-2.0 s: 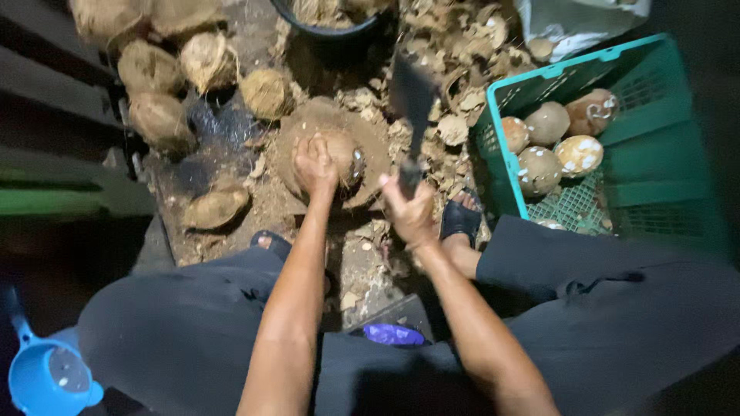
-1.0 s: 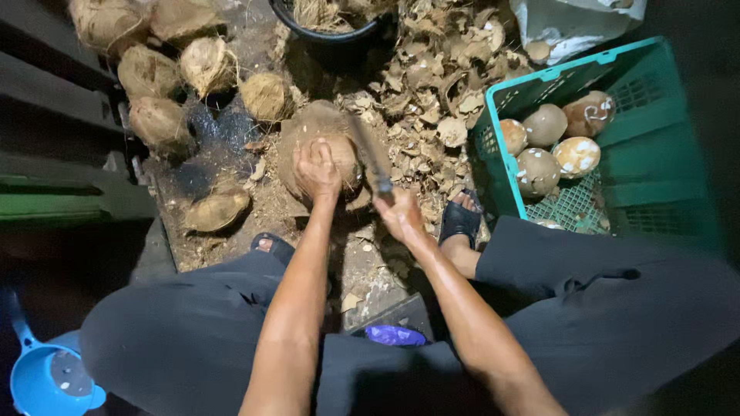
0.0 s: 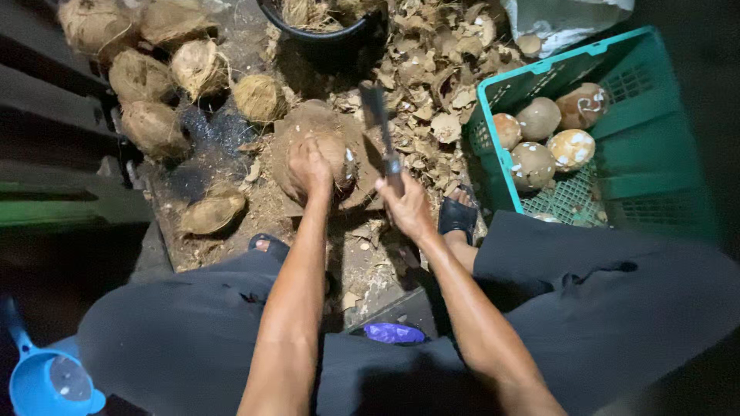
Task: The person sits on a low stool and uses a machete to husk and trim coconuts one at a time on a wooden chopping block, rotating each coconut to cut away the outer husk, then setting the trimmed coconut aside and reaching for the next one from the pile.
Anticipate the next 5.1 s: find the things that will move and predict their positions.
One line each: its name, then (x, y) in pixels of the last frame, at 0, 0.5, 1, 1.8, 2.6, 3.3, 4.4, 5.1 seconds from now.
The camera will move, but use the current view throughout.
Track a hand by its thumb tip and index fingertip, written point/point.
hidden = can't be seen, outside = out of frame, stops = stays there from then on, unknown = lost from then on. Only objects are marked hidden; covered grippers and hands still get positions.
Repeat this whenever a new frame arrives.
machete with dark blade: (383, 136) (401, 109) (357, 161) (374, 123) (366, 128) (360, 170) (368, 152) (363, 168)
left hand: (310, 136)/(310, 141) (306, 138)/(300, 140) (306, 141)/(305, 141) (306, 130)/(298, 132) (312, 145)/(306, 133) (303, 148)/(299, 142) (301, 142)/(296, 140) (310, 132)/(292, 133)
right hand: (381, 181)/(392, 193) (381, 183)/(389, 198) (367, 191)/(371, 188) (369, 183)/(381, 197) (368, 188)/(376, 195) (364, 210)/(370, 209) (369, 195)/(382, 208) (361, 205)/(376, 203)

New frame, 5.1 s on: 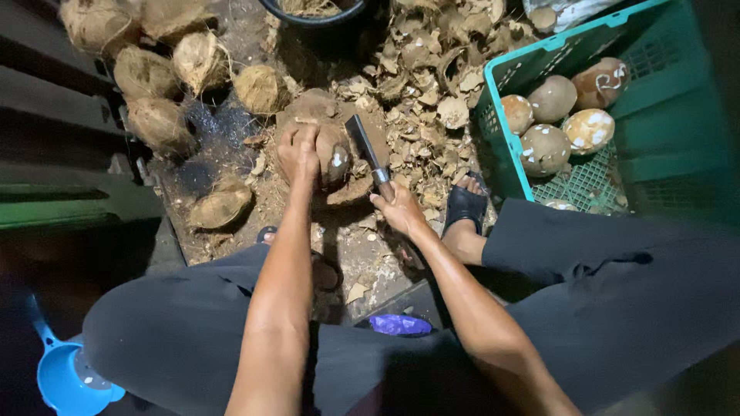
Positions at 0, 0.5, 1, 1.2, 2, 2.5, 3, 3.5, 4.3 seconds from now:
machete with dark blade: (370, 156) (363, 145) (362, 142) (375, 143) (365, 148) (368, 152) (374, 141) (364, 139) (375, 149)
brown partly shelled coconut: (314, 153) (317, 154) (322, 155) (321, 158) (322, 154) (325, 156) (329, 146) (326, 147) (327, 154)
left hand: (315, 121)/(298, 122) (310, 117)/(309, 129) (306, 123)/(310, 127) (309, 124)/(309, 127) (314, 126)/(315, 137) (317, 127)/(311, 127) (335, 127)/(307, 116) (317, 123)/(308, 125) (316, 122)/(306, 126)

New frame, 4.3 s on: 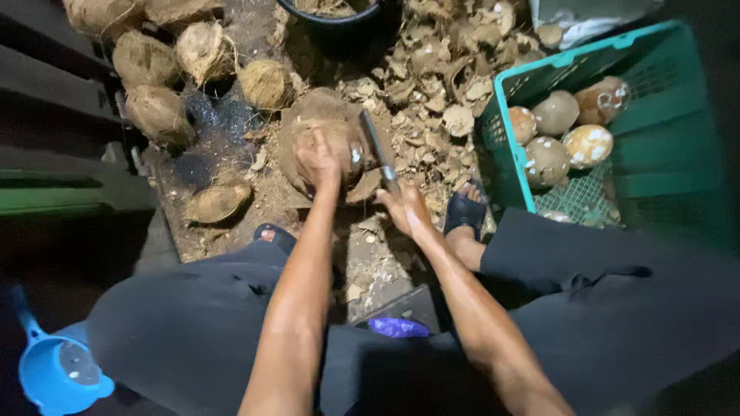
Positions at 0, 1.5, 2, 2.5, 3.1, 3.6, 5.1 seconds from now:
machete with dark blade: (378, 151) (379, 150) (384, 120) (377, 127) (382, 144) (381, 137) (373, 137)
brown partly shelled coconut: (328, 154) (330, 152) (327, 150) (328, 152) (332, 143) (335, 141) (329, 149)
left hand: (319, 121)/(309, 125) (323, 130)/(313, 130) (323, 126)/(317, 124) (329, 123)/(311, 122) (346, 129)/(320, 111) (338, 118)/(326, 117) (322, 120)/(307, 127)
right hand: (377, 188)/(386, 195) (376, 188)/(389, 202) (376, 179)/(384, 193) (373, 184)/(383, 195) (378, 184)/(388, 177) (381, 180)/(394, 195) (375, 183)/(390, 195)

